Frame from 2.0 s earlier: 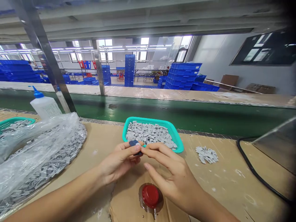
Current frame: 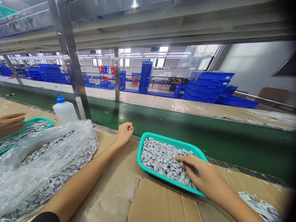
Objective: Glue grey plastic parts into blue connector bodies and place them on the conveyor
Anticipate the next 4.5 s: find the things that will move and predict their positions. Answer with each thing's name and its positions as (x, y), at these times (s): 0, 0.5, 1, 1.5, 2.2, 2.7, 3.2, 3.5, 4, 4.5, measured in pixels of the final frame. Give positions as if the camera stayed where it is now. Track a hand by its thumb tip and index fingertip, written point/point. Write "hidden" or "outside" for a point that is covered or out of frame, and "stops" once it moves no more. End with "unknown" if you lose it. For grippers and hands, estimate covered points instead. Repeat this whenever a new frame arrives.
blue connector body: (125, 128) (114, 125) (114, 125) (114, 125) (114, 125) (114, 125) hidden hidden hidden hidden
small grey plastic part: hidden hidden (181, 157) (182, 162) (180, 166) stops
left hand: (132, 129)/(129, 131) (170, 166)/(172, 164) (184, 162)/(182, 153) (181, 162)/(176, 160) (183, 168)/(176, 165) (182, 167)/(171, 164) (183, 167)/(171, 165) (182, 165)/(171, 164) (183, 167)/(171, 164) (185, 166)/(178, 162)
right hand: (186, 163)/(175, 158) (185, 164)/(177, 162) (185, 158)/(177, 151) (184, 160)/(179, 157) (182, 165)/(179, 160) (181, 167)/(177, 158) (182, 166)/(179, 160) (182, 166)/(176, 157) (181, 165)/(176, 157) (183, 164)/(179, 145)

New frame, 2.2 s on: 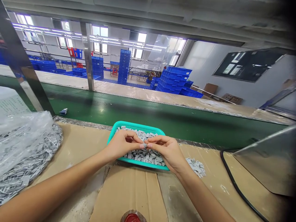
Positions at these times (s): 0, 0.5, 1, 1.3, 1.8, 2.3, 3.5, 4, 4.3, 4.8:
left hand: (146, 147)/(142, 146) (146, 146)/(138, 145) (146, 146)/(138, 146) (146, 145)/(138, 145) (146, 146)/(138, 146) (148, 145)/(143, 143) (146, 142)/(146, 144) (146, 142)/(146, 144) (144, 139)/(147, 140) (144, 141)/(147, 140)
right hand: (146, 145)/(146, 141) (145, 147)/(145, 139) (146, 146)/(146, 141) (145, 146)/(144, 139) (145, 145)/(144, 139) (146, 143)/(147, 128) (149, 143)/(151, 127) (149, 142)/(151, 129) (150, 142)/(152, 127) (148, 143)/(150, 131)

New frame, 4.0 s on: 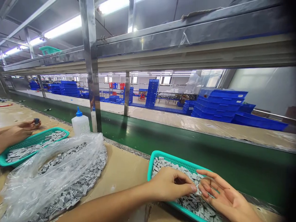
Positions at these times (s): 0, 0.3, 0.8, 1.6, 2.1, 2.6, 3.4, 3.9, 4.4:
blue connector body: outside outside outside outside outside (295, 190) outside outside outside
small grey plastic part: (198, 191) (195, 188) (196, 188) outside outside outside outside outside outside
left hand: (197, 190)/(197, 193) (193, 185)/(197, 187) (194, 188)/(197, 187) outside/(264, 212) (241, 187)/(236, 179) (269, 188)/(265, 189) outside outside outside
right hand: (202, 191)/(198, 171) (203, 192)/(199, 169) (201, 192)/(197, 174) outside outside outside outside outside outside

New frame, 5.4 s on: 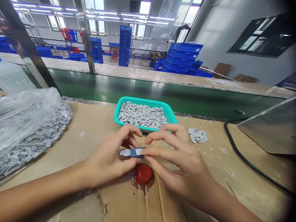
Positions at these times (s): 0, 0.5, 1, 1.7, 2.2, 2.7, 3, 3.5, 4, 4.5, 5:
blue connector body: (133, 152) (126, 142) (103, 102) (79, 96) (79, 96) (79, 96) (79, 96) (79, 96) (79, 96) (79, 96) hidden
small grey plastic part: (139, 152) (135, 137) hidden hidden hidden hidden hidden hidden hidden hidden hidden
blue connector body: (240, 112) (240, 112) (240, 112) (240, 112) (240, 112) (230, 88) (174, 68) (124, 114) (127, 117) (128, 126) (129, 127)
small grey plastic part: hidden hidden hidden hidden hidden hidden (171, 107) (161, 119) (147, 137) (146, 134) (149, 154)
left hand: (139, 158)/(143, 138) (132, 144)/(125, 142) (107, 92)/(111, 94) (119, 96)/(119, 89) (217, 108)/(222, 106) (218, 92)/(213, 94) (177, 79)/(167, 85) (140, 121)/(135, 122) (141, 122)/(138, 121) (146, 131)/(139, 134) (142, 131)/(139, 129)
right hand: (151, 153)/(141, 153) (176, 124)/(164, 118) (167, 117)/(160, 116) (161, 122)/(149, 118) unknown

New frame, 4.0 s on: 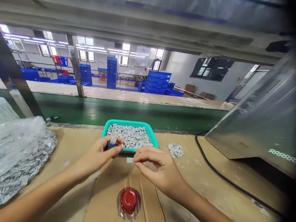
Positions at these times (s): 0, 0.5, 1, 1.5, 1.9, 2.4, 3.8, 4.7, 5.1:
blue connector body: (111, 144) (112, 152) (112, 153) (112, 148) (115, 145) (113, 144) (115, 147) (108, 112) (107, 103)
small grey plastic part: (130, 160) (128, 157) (132, 177) (132, 195) (134, 185) (145, 176) (124, 150) hidden hidden
left hand: (124, 146)/(122, 144) (128, 155)/(123, 157) (125, 154)/(123, 152) (121, 147)/(120, 142) (124, 152)/(119, 142) (124, 151)/(116, 145) (126, 156)/(115, 151) (106, 116)/(112, 114) (106, 109)/(106, 107)
right hand: (137, 159)/(131, 163) (136, 160)/(129, 157) (141, 177)/(135, 181) (141, 190)/(135, 200) (145, 183)/(136, 192) (146, 177)/(142, 185) (130, 150)/(125, 158) (136, 134)/(130, 133) (139, 136)/(133, 138)

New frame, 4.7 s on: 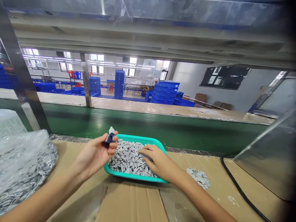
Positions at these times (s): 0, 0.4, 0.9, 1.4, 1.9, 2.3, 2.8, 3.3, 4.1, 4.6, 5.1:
blue connector body: (110, 137) (110, 118) (103, 123) (98, 123) (102, 119) (61, 122) stops
small grey plastic part: hidden hidden hidden hidden (149, 159) (148, 157) (148, 153) (150, 149) (147, 152) (145, 153) (147, 155)
left hand: (110, 134)/(117, 132) (111, 123)/(111, 121) (102, 124)/(103, 124) (98, 126)/(97, 123) (102, 123)/(99, 120) (120, 127)/(121, 122) (149, 157)/(147, 152) (148, 153)/(152, 148) (148, 152)/(148, 150) (149, 153)/(145, 151) (150, 156)/(146, 154)
right hand: (144, 154)/(136, 152) (147, 157)/(140, 158) (147, 156)/(141, 160) (148, 156)/(144, 161) (152, 159)/(143, 159) (152, 153)/(143, 155) (148, 149)/(149, 153) (150, 147)/(151, 153) (147, 150)/(148, 153) (148, 152)/(145, 154) (148, 155)/(146, 157)

